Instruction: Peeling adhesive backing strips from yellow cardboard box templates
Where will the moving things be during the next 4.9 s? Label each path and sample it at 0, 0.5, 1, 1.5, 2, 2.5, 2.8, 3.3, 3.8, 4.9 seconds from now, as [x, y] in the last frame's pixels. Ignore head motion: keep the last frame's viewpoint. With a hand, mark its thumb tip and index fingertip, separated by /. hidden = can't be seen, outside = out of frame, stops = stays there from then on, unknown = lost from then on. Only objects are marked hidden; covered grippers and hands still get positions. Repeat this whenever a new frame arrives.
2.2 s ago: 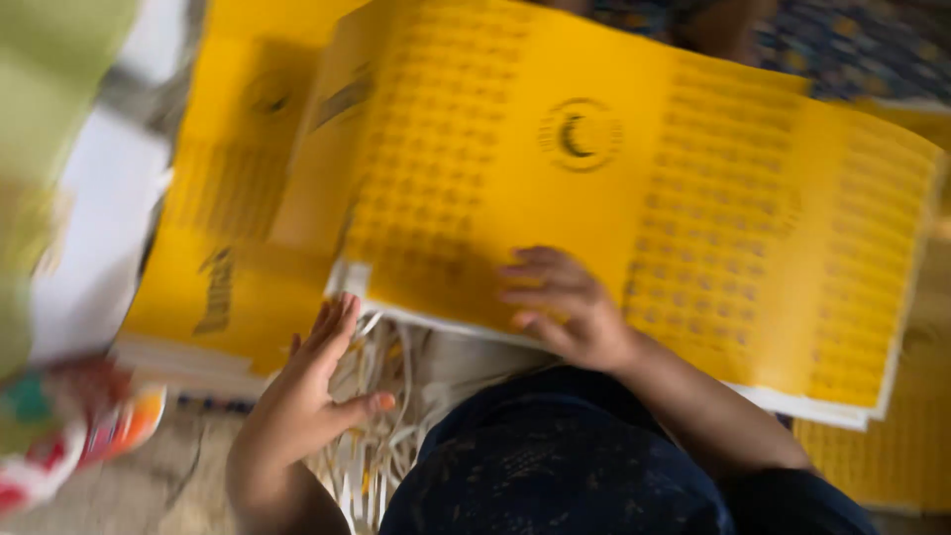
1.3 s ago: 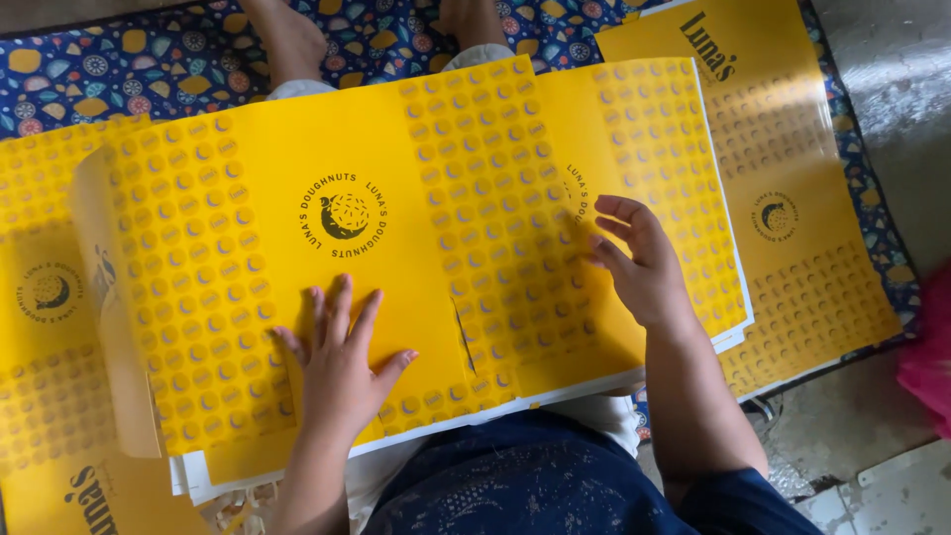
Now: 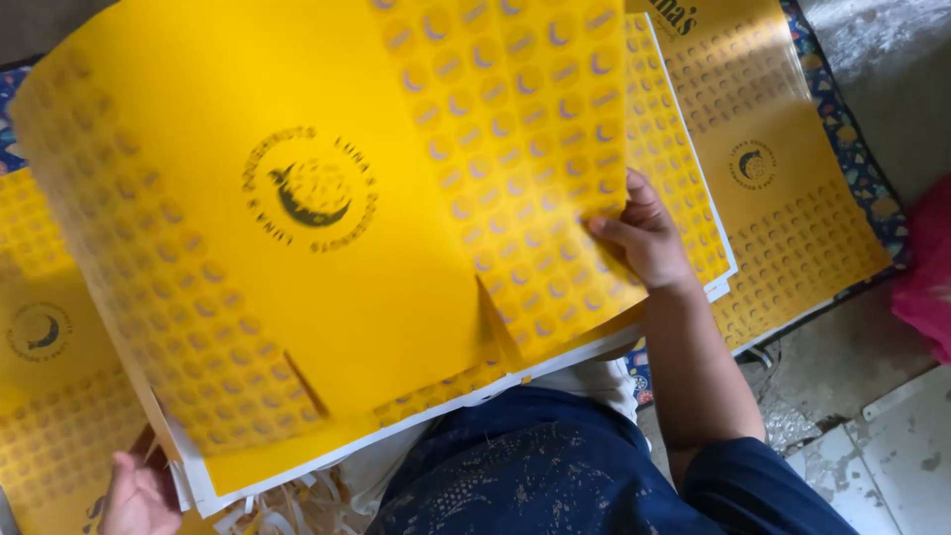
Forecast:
yellow Luna's cardboard box template: [201, 253] [249, 265] [257, 236] [399, 259] [401, 232] [409, 225] [415, 230] [409, 229] outside [50, 431]
right hand: [594, 228]/[613, 174] [620, 233]/[632, 183] [655, 216]/[674, 169] [702, 219]/[704, 180] [706, 201]/[716, 173] [713, 196]/[729, 183] [713, 207]/[728, 164] unknown

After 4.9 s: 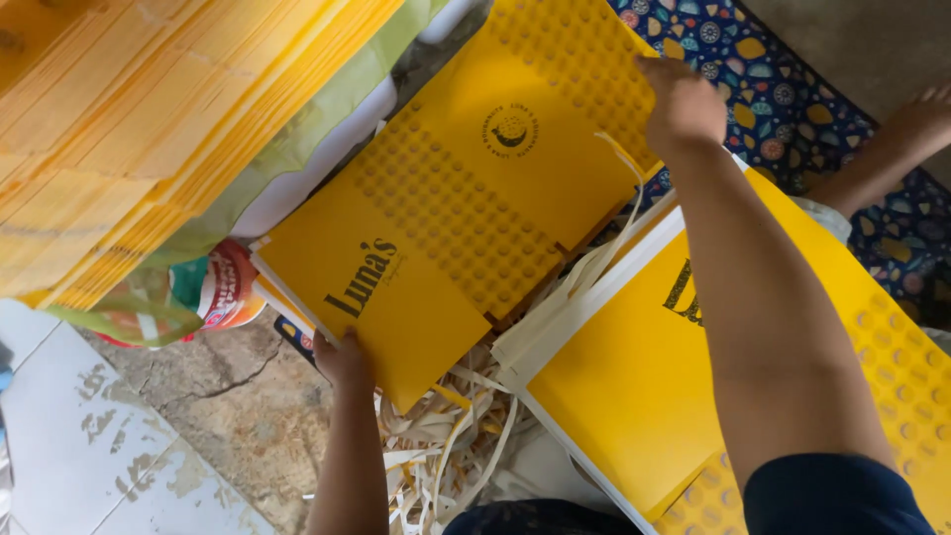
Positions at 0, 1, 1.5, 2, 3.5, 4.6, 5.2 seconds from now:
yellow Luna's cardboard box template: [461, 201] [443, 179] stops
yellow Luna's cardboard box template: [847, 357] [847, 357] [847, 357] [847, 357] [866, 513] outside [886, 526]
long white and yellow paper strip: hidden hidden outside outside outside outside [629, 510]
left hand: [350, 332]/[338, 318] [579, 251]/[496, 191] [788, 335]/[772, 256] [860, 331]/[877, 267] [739, 196]/[745, 156] [751, 182]/[757, 168] [693, 168]/[687, 169]
right hand: [679, 111]/[644, 53] outside outside outside outside outside [742, 326]/[778, 277]

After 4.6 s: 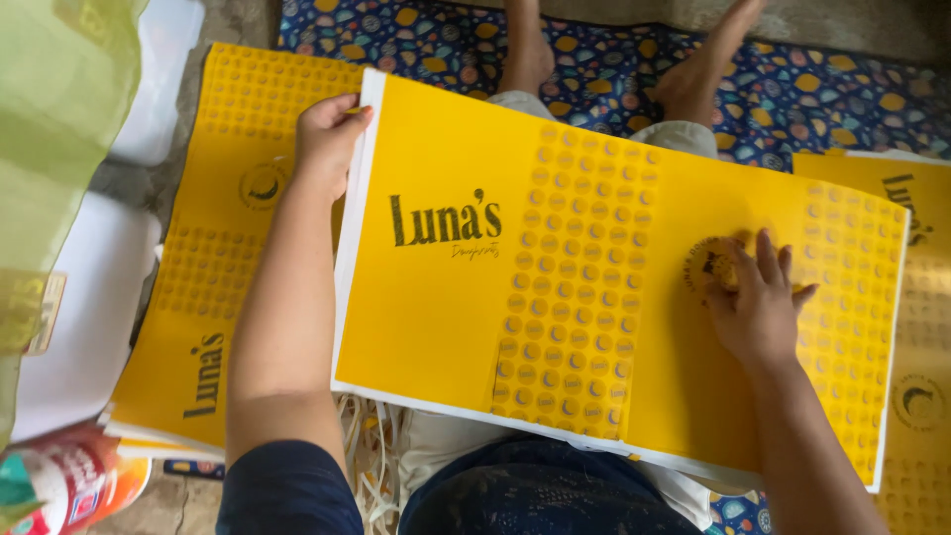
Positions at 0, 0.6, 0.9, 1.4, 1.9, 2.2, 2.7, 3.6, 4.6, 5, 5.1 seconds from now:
yellow Luna's cardboard box template: [602, 290] [589, 286] [589, 286] [589, 286] [589, 286] [586, 291] [591, 297] [631, 291] [635, 290] [626, 279] [625, 281]
long white and yellow paper strip: [453, 412] [426, 407] [411, 407] [406, 402] [411, 401] [424, 405] [397, 432] [520, 283] [475, 382] [456, 373] [452, 382]
left hand: [373, 113]/[373, 101] [341, 129]/[342, 132] [355, 221]/[348, 200] [342, 322]/[336, 307] [333, 401]/[337, 384] [356, 392]/[331, 363] [337, 450]/[327, 408] [469, 342]/[460, 319] [560, 406]/[545, 348] [527, 367]/[545, 362] [533, 368]/[537, 377]
right hand: [702, 281]/[720, 243] [429, 216]/[432, 165] [432, 218]/[435, 170] [380, 305]/[377, 244] [412, 357]/[394, 292] [402, 374]/[388, 305] [475, 329]/[465, 295] [608, 437]/[608, 429] [594, 420]/[586, 410] [585, 407]/[581, 403] [591, 409]/[584, 404]

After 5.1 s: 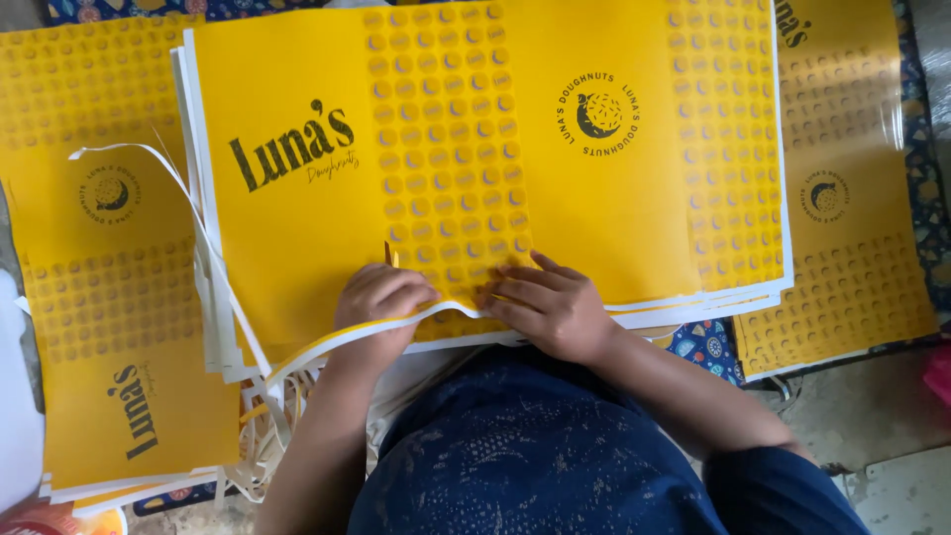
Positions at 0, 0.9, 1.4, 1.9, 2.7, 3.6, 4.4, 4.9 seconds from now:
yellow Luna's cardboard box template: [483, 163] [374, 144] [355, 144] [349, 121] [375, 140] [357, 126] [362, 146] [354, 145]
long white and yellow paper strip: [364, 330] [294, 298] [268, 302] [265, 282] [325, 326] [486, 151] [491, 321] [498, 317]
left hand: [429, 287]/[436, 294] [294, 279]/[288, 291] [274, 289]/[265, 292] [239, 275]/[228, 249] [325, 327]/[286, 279] [358, 185]/[375, 142] [454, 201]/[436, 154] [450, 198]/[436, 159]
right hand: [490, 306]/[484, 304] [634, 260]/[630, 254] [585, 262]/[585, 260] [629, 254]/[611, 237] [386, 304]/[365, 293] [695, 150]/[715, 128] [722, 111]/[719, 111] [688, 1]/[693, 21]

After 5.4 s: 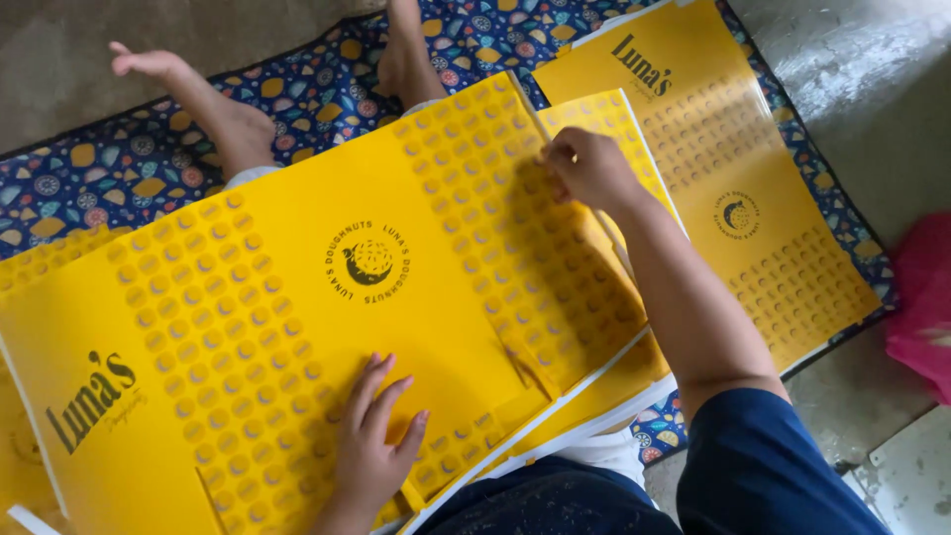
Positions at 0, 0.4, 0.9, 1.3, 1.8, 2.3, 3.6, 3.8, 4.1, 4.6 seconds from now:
long white and yellow paper strip: [513, 438] [521, 448] [522, 446] [539, 488] [561, 530] [563, 523] [491, 336] [419, 277] [288, 442] [455, 402]
left hand: [420, 411]/[408, 379] [413, 440]/[397, 391] [342, 463]/[360, 438] outside/[221, 534] [470, 475]/[518, 485] [545, 500]/[556, 512] [440, 505]/[469, 492] [220, 415]/[253, 419] outside [357, 508]/[347, 492]
right hand: [562, 158]/[551, 167] [532, 152]/[545, 171] [616, 78]/[616, 82] [621, 117]/[624, 118] [463, 310]/[440, 371] [435, 478]/[391, 472] unknown

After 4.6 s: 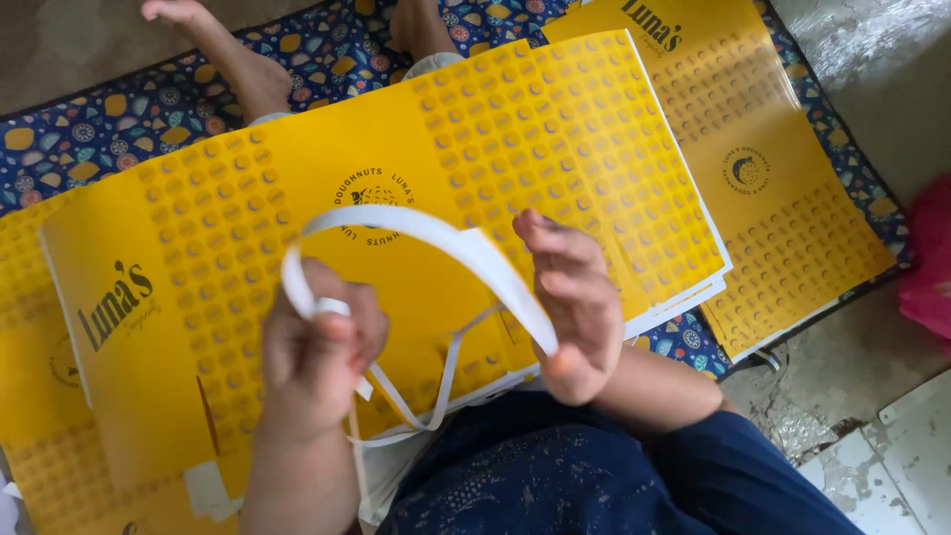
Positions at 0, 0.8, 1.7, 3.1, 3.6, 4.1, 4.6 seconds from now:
long white and yellow paper strip: [423, 230] [338, 387] [398, 348] outside outside outside outside
left hand: [336, 319]/[330, 318] [51, 379]/[143, 355] [403, 260]/[387, 254] outside outside outside [364, 520]/outside
right hand: [548, 364]/[534, 276] [434, 376]/[424, 351] [437, 424]/[423, 406] outside outside outside/[301, 533] outside/[279, 531]

